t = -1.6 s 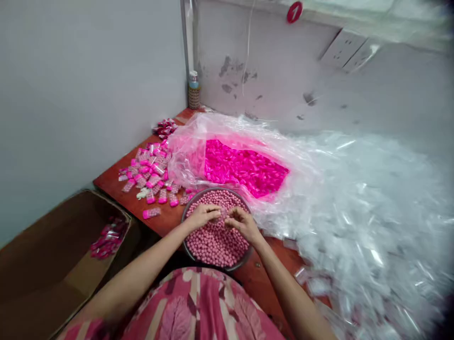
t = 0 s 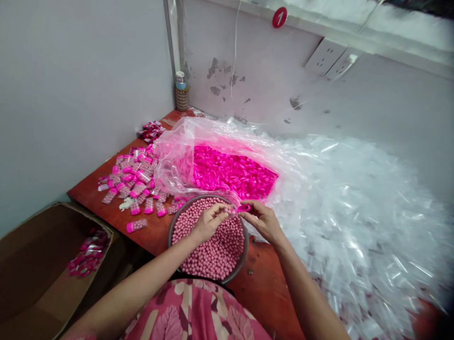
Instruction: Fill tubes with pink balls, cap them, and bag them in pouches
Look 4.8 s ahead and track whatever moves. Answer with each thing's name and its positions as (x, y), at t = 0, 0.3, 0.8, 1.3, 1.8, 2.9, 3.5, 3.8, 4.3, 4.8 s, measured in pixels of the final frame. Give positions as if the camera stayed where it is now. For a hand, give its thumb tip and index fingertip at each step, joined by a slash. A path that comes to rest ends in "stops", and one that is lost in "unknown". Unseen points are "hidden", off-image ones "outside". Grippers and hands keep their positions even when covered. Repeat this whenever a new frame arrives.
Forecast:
clear plastic tube: (231, 210) (231, 221) (222, 223) (218, 230) (214, 217) hidden hidden hidden hidden hidden
pink plastic cap: (243, 208) (243, 214) (237, 222) (226, 231) (224, 216) hidden hidden hidden hidden hidden
clear plastic tube: hidden hidden hidden hidden hidden (209, 220) (212, 217) (214, 228) (215, 226) (214, 219)
left hand: (229, 214)/(233, 209) (228, 222)/(232, 218) (219, 226)/(225, 221) (222, 232)/(229, 228) (216, 220)/(220, 213) (155, 165)/(149, 150) (210, 221)/(215, 217) (212, 229)/(217, 226) (213, 226)/(217, 223) (212, 219)/(215, 215)
right hand: (242, 214)/(240, 204) (245, 218)/(243, 211) (235, 229)/(232, 220) (227, 236)/(225, 233) (243, 224)/(234, 217) (217, 215)/(218, 212) (215, 222)/(215, 213) (216, 235)/(214, 227) (219, 231)/(219, 229) (258, 181)/(261, 182)

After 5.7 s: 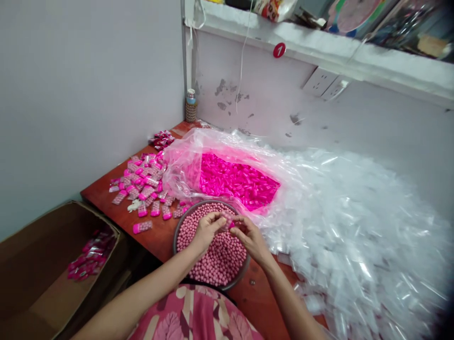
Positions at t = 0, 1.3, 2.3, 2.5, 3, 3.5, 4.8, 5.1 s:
clear plastic tube: (226, 222) (222, 234) (216, 228) (214, 227) (214, 224) (214, 223) hidden hidden
pink plastic cap: (233, 225) (228, 233) (223, 228) (221, 227) (221, 222) (222, 221) hidden hidden
left hand: (227, 220)/(228, 219) (224, 234)/(230, 232) (220, 229)/(226, 225) (217, 228)/(224, 225) (216, 223)/(222, 219) (217, 222)/(222, 219) (193, 174)/(190, 166) (226, 219)/(225, 210)
right hand: (233, 227)/(232, 222) (231, 239)/(226, 227) (226, 227)/(220, 228) (224, 224)/(219, 225) (229, 220)/(217, 220) (227, 221)/(222, 210) (294, 278)/(307, 283) (298, 283)/(325, 298)

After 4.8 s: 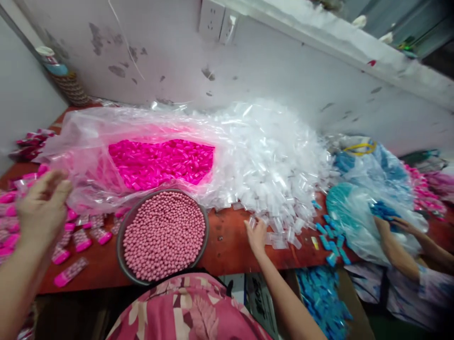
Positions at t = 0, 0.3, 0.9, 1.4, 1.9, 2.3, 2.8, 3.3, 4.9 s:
clear plastic tube: (253, 223) (258, 219) (267, 223) (226, 230) (219, 243) (211, 233) (209, 228) (210, 228) hidden
left hand: (85, 183)/(78, 173) (163, 211)/(162, 201) (214, 228)/(216, 217) (227, 243)/(225, 243) (220, 233)/(215, 236) (226, 245)/(219, 229) (224, 233)/(215, 229) (223, 234)/(214, 223) (152, 226)/(153, 218)
right hand: (245, 219)/(254, 216) (250, 219)/(267, 217) (262, 222)/(257, 222) (230, 232)/(226, 234) (226, 239)/(222, 241) (245, 227)/(248, 230) (237, 228)/(240, 225) (264, 234)/(268, 232) (182, 222)/(181, 217)

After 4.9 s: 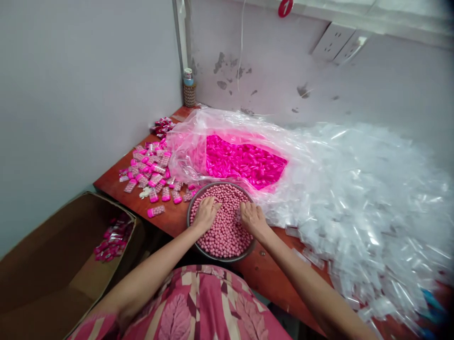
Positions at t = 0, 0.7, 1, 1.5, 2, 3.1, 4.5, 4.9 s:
clear plastic tube: hidden hidden hidden (229, 208) (233, 209) (229, 191) (233, 205) (229, 200)
pink plastic cap: hidden hidden hidden hidden hidden (257, 171) (240, 203) (240, 200)
left hand: (220, 204)/(220, 200) (218, 203)/(221, 193) (221, 219)/(221, 215) (227, 216)/(226, 212) (230, 208)/(233, 204) (230, 190)/(230, 189) (237, 206)/(241, 204) (232, 200)/(236, 196)
right hand: (240, 214)/(240, 209) (217, 219)/(220, 203) (220, 220)/(223, 200) (237, 217)/(230, 203) (237, 215)/(235, 210) (256, 173)/(257, 170) (243, 209)/(237, 200) (255, 203)/(250, 197)

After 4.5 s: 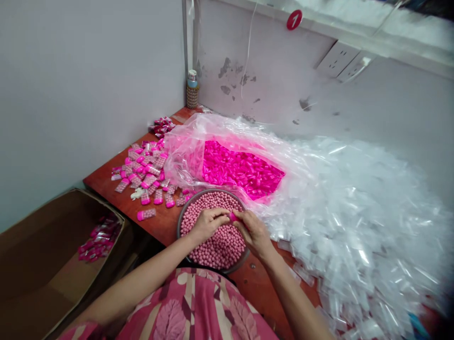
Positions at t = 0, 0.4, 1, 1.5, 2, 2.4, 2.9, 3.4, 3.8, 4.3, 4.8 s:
clear plastic tube: hidden hidden hidden (218, 214) (219, 216) (224, 220) (224, 216) (222, 204) (227, 202) (232, 205) (223, 215)
pink plastic cap: hidden hidden hidden hidden hidden hidden hidden hidden (259, 187) (238, 201) (229, 210)
left hand: (230, 219)/(234, 217) (225, 213)/(229, 208) (223, 217)/(229, 213) (174, 156)/(168, 146) (215, 219)/(219, 212) (222, 221)/(225, 224) (219, 216)/(221, 213) (221, 208)/(223, 205) (227, 203)/(229, 203) (232, 208)/(235, 204) (225, 217)/(230, 214)
right hand: (236, 223)/(231, 213) (248, 218)/(244, 210) (230, 212)/(222, 212) (244, 206)/(239, 205) (222, 218)/(223, 218) (227, 223)/(226, 213) (232, 219)/(229, 214) (257, 178)/(258, 178) (259, 182)/(259, 185) (239, 212)/(236, 203) (233, 220)/(227, 208)

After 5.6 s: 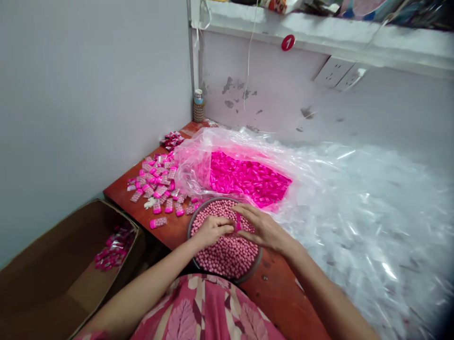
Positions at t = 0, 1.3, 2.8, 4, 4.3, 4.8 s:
clear plastic tube: hidden (222, 222) (233, 226) (233, 208) stops
left hand: (235, 229)/(237, 233) (190, 171)/(187, 162) (234, 226)/(234, 226) (230, 201)/(235, 202) (224, 197)/(235, 201) (240, 211)/(234, 204)
right hand: (239, 231)/(231, 208) (228, 225)/(228, 218) (236, 230)/(235, 228) (281, 188)/(275, 188) (281, 193)/(276, 192) (252, 214)/(253, 211)

